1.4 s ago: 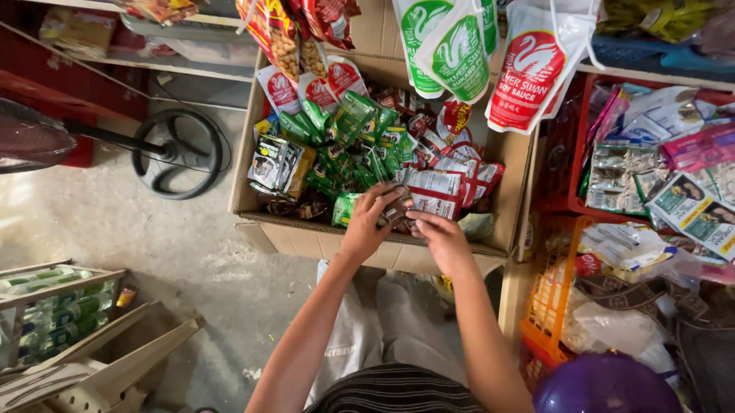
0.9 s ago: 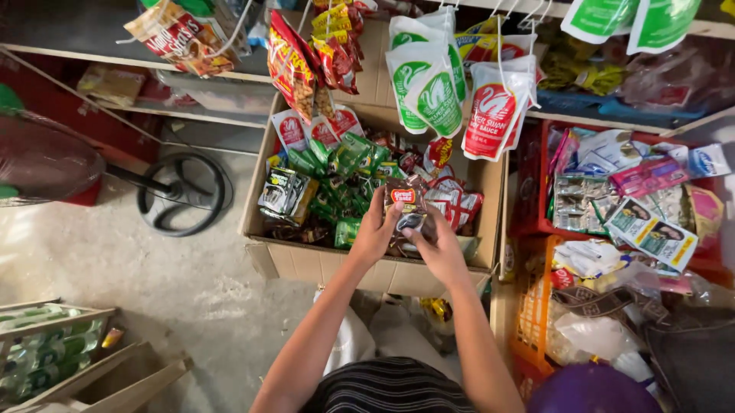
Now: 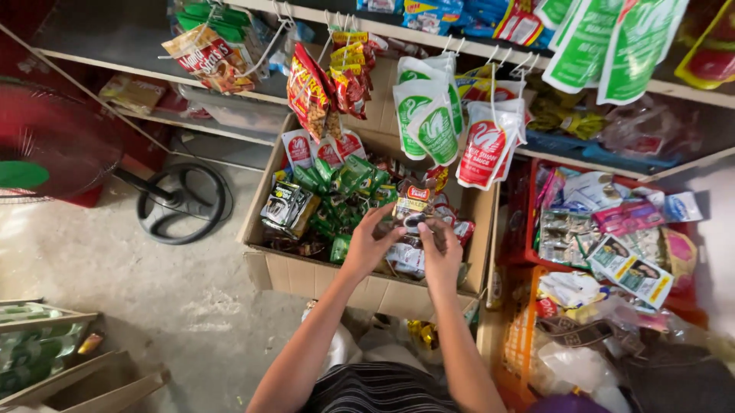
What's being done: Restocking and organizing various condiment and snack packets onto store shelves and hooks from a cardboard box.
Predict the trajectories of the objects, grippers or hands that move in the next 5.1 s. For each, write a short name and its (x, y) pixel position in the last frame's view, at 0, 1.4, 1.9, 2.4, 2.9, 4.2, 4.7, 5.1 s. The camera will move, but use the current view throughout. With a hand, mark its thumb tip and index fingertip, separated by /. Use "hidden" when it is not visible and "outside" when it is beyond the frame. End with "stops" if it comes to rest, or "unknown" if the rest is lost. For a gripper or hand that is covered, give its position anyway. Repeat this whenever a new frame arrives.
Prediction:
small brown coffee sachet: (411, 211) (237, 99) (261, 85) (272, 85) stops
red Nagaraya snack packet: (408, 257) (408, 257) (408, 257) (408, 257) (408, 257) (423, 240) (360, 207) (302, 158)
left hand: (404, 232)/(395, 205) (228, 129)/(217, 94) (248, 108)/(240, 71) (306, 196)/(308, 177) (395, 266)/(402, 254) (400, 232)/(397, 237) (351, 195)/(349, 188) (298, 135)/(301, 134)
right hand: (422, 227)/(424, 224) (253, 128)/(258, 121) (272, 115)/(279, 96) (313, 202)/(313, 186) (403, 270)/(403, 258) (432, 232)/(454, 211) (377, 187)/(388, 181) (319, 137)/(331, 132)

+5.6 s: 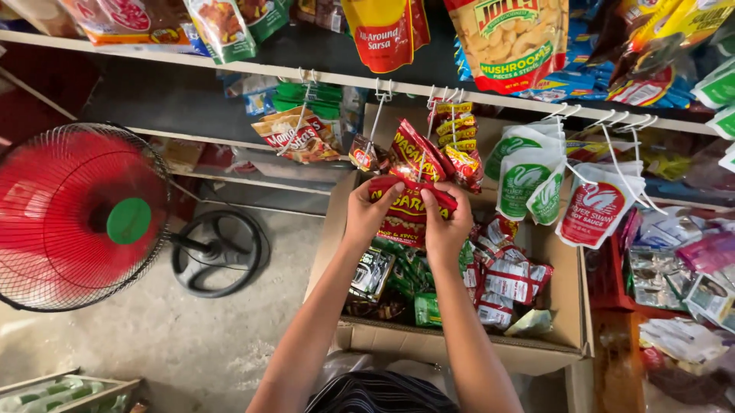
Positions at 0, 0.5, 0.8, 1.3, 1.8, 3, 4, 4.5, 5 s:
red Nagaraya snack packet: (408, 211) (413, 194) (414, 192) (412, 172) (413, 176) (414, 176) (421, 175) (414, 167) (417, 149)
left hand: (399, 186)/(398, 182) (405, 171)/(398, 164) (391, 187)/(393, 161) (442, 185)/(453, 174) (447, 183)/(454, 167) (396, 165)/(413, 143) (405, 147)/(417, 134) (397, 166)/(406, 136) (406, 211)/(411, 187)
right hand: (426, 191)/(437, 187) (430, 176)/(439, 169) (460, 184)/(468, 175) (466, 151)/(465, 143) (494, 146)/(485, 141) (440, 179)/(436, 147) (454, 152)/(445, 142) (435, 169)/(428, 136) (428, 203)/(422, 181)

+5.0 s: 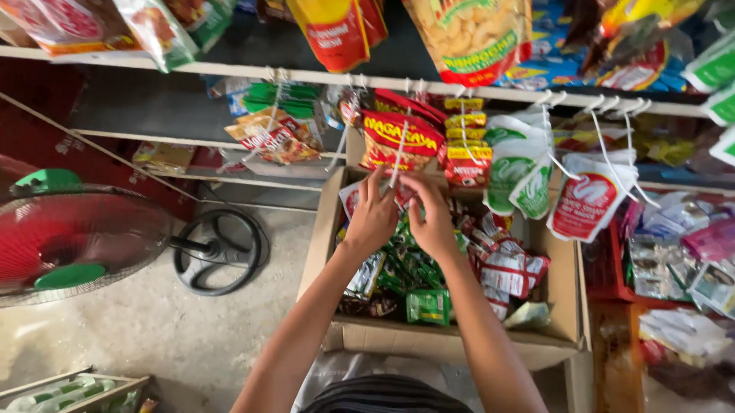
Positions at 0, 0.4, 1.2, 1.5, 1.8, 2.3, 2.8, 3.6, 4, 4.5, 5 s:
red Nagaraya snack packet: (505, 271) (505, 271) (511, 269) (496, 274) (488, 291) (460, 289) (423, 267) (389, 202) (390, 188) stops
left hand: (393, 209)/(397, 184) (437, 295)/(445, 278) (471, 312)/(474, 301) (453, 277)/(462, 282) (453, 276)/(462, 274) (429, 261)/(434, 257) (380, 260)/(366, 238) (372, 178)/(372, 175) (369, 164)/(369, 163) stops
right hand: (413, 200)/(405, 178) (454, 292)/(449, 272) (505, 294)/(500, 279) (490, 312)/(485, 291) (504, 339)/(488, 315) (475, 291)/(475, 267) (449, 255)/(451, 248) (413, 182)/(415, 176) (407, 169)/(411, 164) (412, 171)/(416, 167) (404, 171)/(407, 166)

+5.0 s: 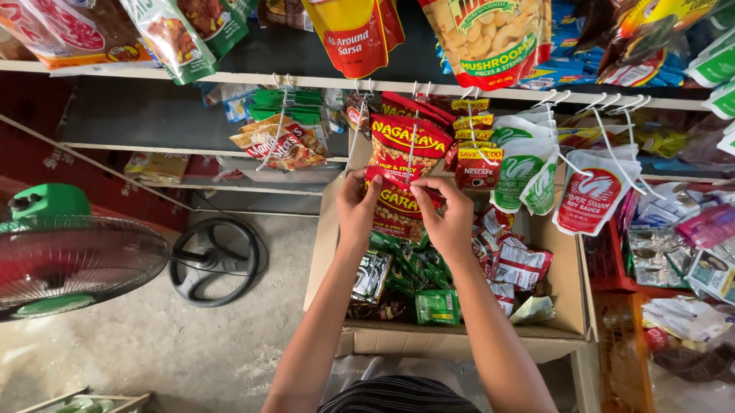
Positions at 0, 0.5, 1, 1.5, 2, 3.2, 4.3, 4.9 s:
red Nagaraya snack packet: (399, 204) (407, 181) (411, 165) (390, 171) stops
red Nagaraya snack packet: (501, 298) (501, 298) (501, 298) (501, 298) (492, 300) (511, 302) (478, 329) (394, 274)
left hand: (376, 177)/(377, 175) (386, 153)/(386, 153) (406, 185)/(370, 171) (461, 307)/(457, 295) (473, 324)/(470, 313) (504, 314)/(487, 293) (473, 305)/(464, 299) (385, 249)/(381, 245)
right hand: (414, 189)/(417, 183) (422, 162)/(428, 156) (424, 210)/(425, 181) (476, 323)/(472, 314) (489, 326)/(478, 314) (526, 309)/(524, 292) (501, 304)/(492, 302) (406, 253)/(403, 246)

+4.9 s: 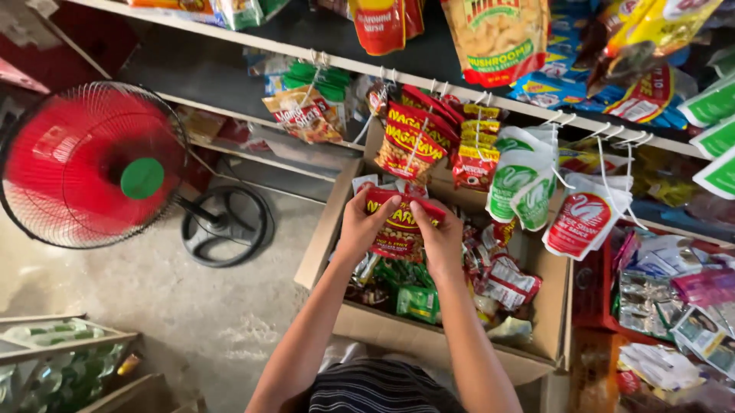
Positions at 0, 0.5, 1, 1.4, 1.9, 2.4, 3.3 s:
red Nagaraya snack packet: (401, 225) (392, 192) (404, 165) (408, 171) (423, 169) stops
red Nagaraya snack packet: (510, 282) (510, 282) (510, 282) (510, 282) (510, 282) (510, 282) (481, 278)
left hand: (397, 200)/(394, 199) (390, 163)/(389, 160) (404, 134)/(403, 131) (397, 169)/(370, 150) (467, 288)/(473, 279) (488, 312)/(492, 305) (471, 271)/(465, 272)
right hand: (415, 207)/(414, 202) (411, 173)/(414, 169) (420, 141)/(425, 135) (421, 177)/(444, 162) (488, 298)/(493, 283) (504, 315)/(504, 305) (488, 295)/(485, 285)

